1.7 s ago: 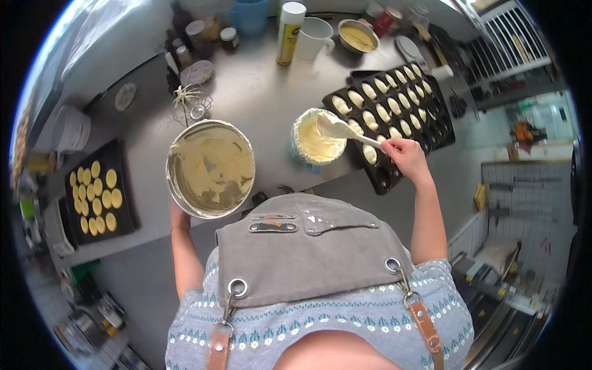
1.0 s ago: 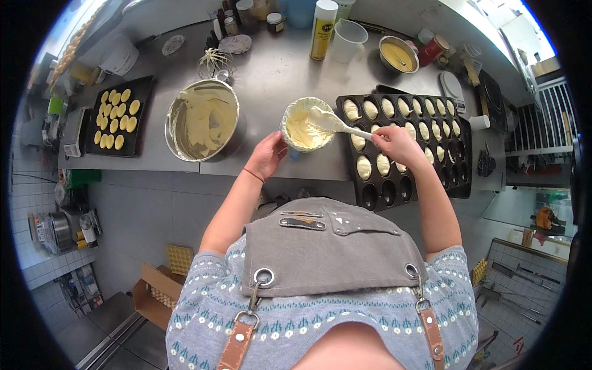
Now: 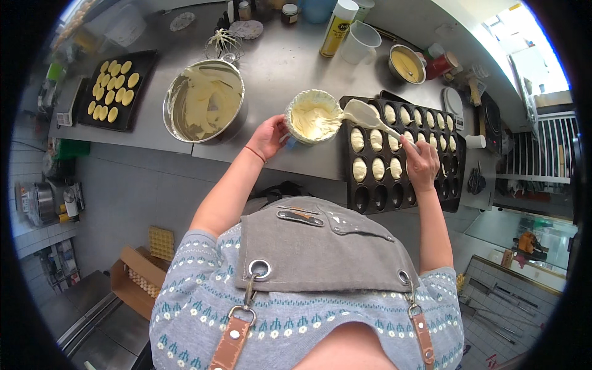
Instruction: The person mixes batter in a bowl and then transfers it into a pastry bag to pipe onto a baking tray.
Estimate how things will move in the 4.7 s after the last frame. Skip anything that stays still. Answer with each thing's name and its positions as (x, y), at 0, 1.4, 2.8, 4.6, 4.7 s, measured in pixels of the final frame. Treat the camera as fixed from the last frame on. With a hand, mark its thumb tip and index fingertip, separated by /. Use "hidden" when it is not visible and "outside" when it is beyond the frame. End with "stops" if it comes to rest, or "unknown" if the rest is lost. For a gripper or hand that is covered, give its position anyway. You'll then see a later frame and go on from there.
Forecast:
white spatula: (381, 127) (379, 58) (221, 63) (254, 68) (250, 64)
left hand: (285, 116)/(288, 120) (230, 153)/(235, 154) (181, 94)/(187, 77) (175, 93)/(182, 79) (175, 93)/(182, 79)
right hand: (410, 148)/(403, 136) (414, 81)/(413, 72) (238, 43)/(241, 47) (295, 74)/(294, 69) (290, 67)/(290, 62)

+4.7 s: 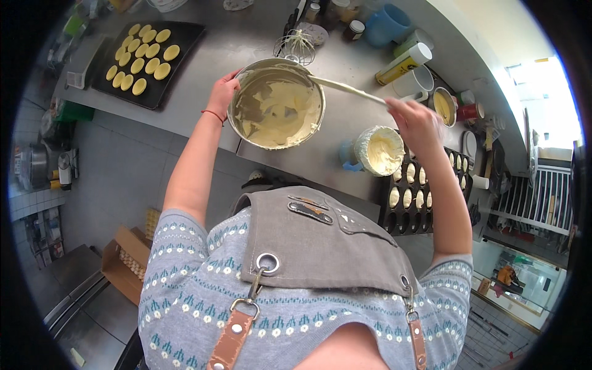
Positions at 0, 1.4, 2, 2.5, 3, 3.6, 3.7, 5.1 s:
large steel mixing bowl: (277, 104) (291, 119) (280, 133) (283, 139) (275, 138) (285, 135) (281, 133) (293, 122)
white spatula: (352, 91) (303, 99) (277, 110) hidden hidden (273, 146) (277, 146) (317, 116)
left hand: (239, 85)/(247, 70) (269, 87)/(280, 74) (249, 101)/(263, 87) (258, 105)/(274, 94) (251, 106)/(265, 93) (259, 103)/(274, 91) (255, 100)/(269, 87) (284, 86)/(295, 76)
right hand: (392, 111)/(390, 105) (309, 123)/(309, 122) (279, 136)/(280, 133) (268, 136)/(271, 135) (274, 137)/(277, 135) (283, 161)/(285, 158) (293, 156)/(295, 154) (330, 127)/(326, 122)

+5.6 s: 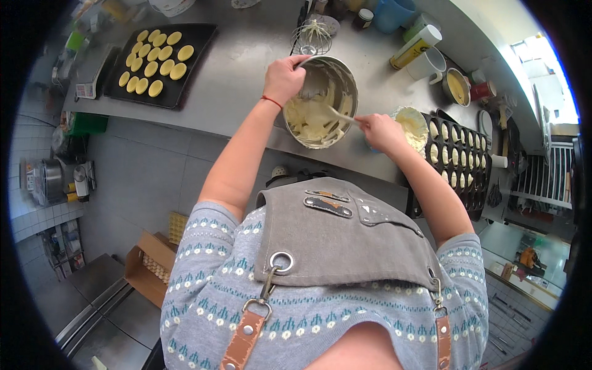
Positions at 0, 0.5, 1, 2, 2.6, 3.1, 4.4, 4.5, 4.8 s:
large steel mixing bowl: (319, 102) (313, 97) (303, 91) stops
white spatula: (335, 115) (336, 120) (359, 123) (294, 118) stops
clear pastry bag of batter: (410, 129) (410, 129) (410, 129) (410, 129) (410, 129) (402, 129) (526, 224) (516, 233) (516, 239)
left hand: (298, 70)/(306, 58) (285, 68)/(292, 56) (266, 69)/(272, 55) (244, 112)/(250, 106) (326, 142)/(328, 142) (367, 110)/(371, 115) (514, 169)/(512, 166) (508, 186)/(505, 185) (507, 203)/(504, 203)
right hand: (368, 127)/(359, 119) (365, 132)/(357, 122) (404, 144)/(384, 131) (311, 143)/(320, 134) (408, 197)/(410, 194) (407, 145)/(403, 147) (527, 233)/(529, 238) (521, 240)/(522, 245) (521, 244)/(522, 248)

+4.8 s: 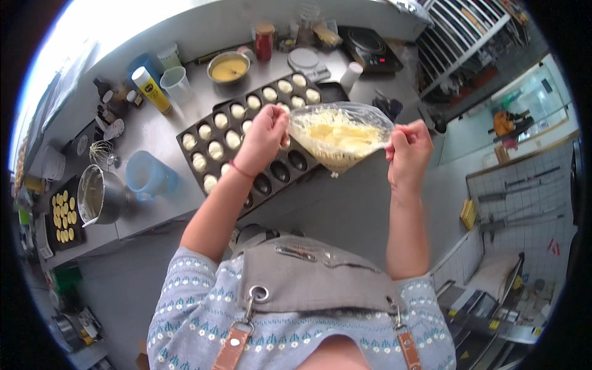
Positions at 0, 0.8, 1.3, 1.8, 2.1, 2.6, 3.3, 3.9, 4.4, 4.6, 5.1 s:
clear pastry bag of batter: (339, 137) (361, 75) (385, 56) (373, 57) (378, 55) (360, 77) (353, 100) (348, 109) (352, 108) (364, 93) (363, 109)
left hand: (285, 113)/(284, 118) (344, 85)/(343, 74) (363, 49)/(363, 49) (363, 60)/(349, 48) (359, 53)/(352, 51) (379, 70)/(369, 60) (323, 105)/(342, 109) (332, 110)/(345, 113) (334, 111)/(349, 114) (344, 94)/(358, 98) (346, 111)/(360, 114)
right hand: (395, 127)/(402, 129) (406, 65)/(412, 67) (404, 65)/(398, 49) (371, 41)/(366, 39) (389, 50)/(371, 40) (358, 81)/(349, 76) (367, 86)/(365, 102) (364, 92)/(368, 111) (369, 90)/(370, 108) (383, 85)/(378, 96) (374, 92)/(378, 110)

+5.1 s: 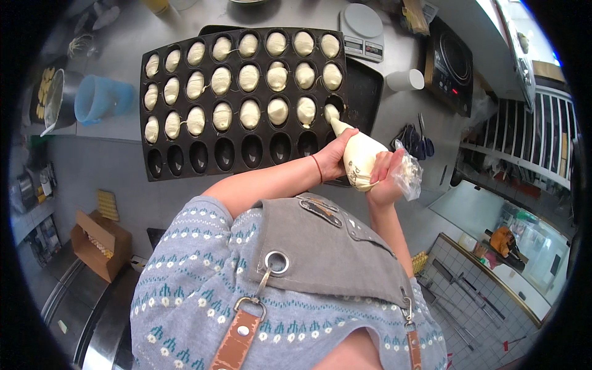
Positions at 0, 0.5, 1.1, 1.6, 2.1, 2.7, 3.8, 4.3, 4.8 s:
clear pastry bag of batter: (367, 160) (389, 179) (364, 196) (388, 209) (337, 192) (346, 229) (307, 194) (306, 213) (269, 193)
left hand: (356, 129)/(371, 142) (378, 138)/(392, 153) (361, 170)/(371, 183) (380, 172)/(391, 183) (328, 165)/(339, 171) (353, 189)/(366, 201) (308, 174)/(320, 181) (312, 183)/(325, 191) (272, 170)/(284, 180)
right hand: (402, 150)/(385, 176) (394, 203)/(397, 182) (390, 185)/(375, 205) (377, 243)/(389, 207) (352, 185)/(340, 199) (305, 268)/(353, 248) (315, 188)/(311, 203) (287, 240)/(304, 211) (273, 189)/(266, 202)

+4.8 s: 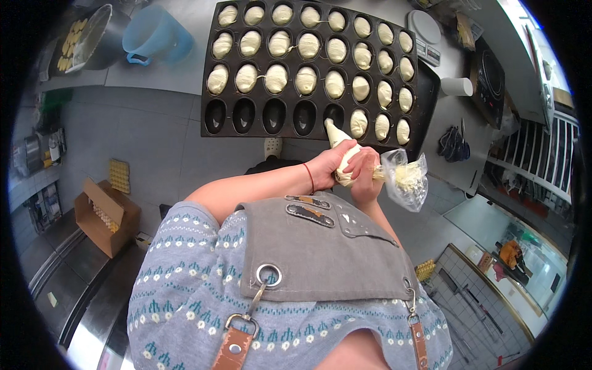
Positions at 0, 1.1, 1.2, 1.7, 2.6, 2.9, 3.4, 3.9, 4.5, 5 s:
clear pastry bag of batter: (353, 162) (333, 156) (332, 156) (338, 165) (315, 145) (319, 147) (308, 204) (264, 166) (255, 160) (236, 162)
left hand: (354, 141)/(363, 153) (321, 128)/(336, 143) (322, 129)/(335, 144) (326, 140)/(337, 151) (289, 132)/(303, 142) (283, 137)/(303, 155) (321, 200)/(297, 184) (277, 193)/(266, 172) (257, 177)/(250, 159) (228, 189)/(221, 165)
right hand: (370, 154)/(354, 169) (335, 145)/(322, 163) (334, 145)/(322, 163) (320, 161)/(318, 166) (281, 143)/(277, 155) (273, 151)/(283, 160) (233, 155)/(245, 149) (264, 137)/(262, 125) (262, 127)/(263, 125) (243, 102)/(240, 118)

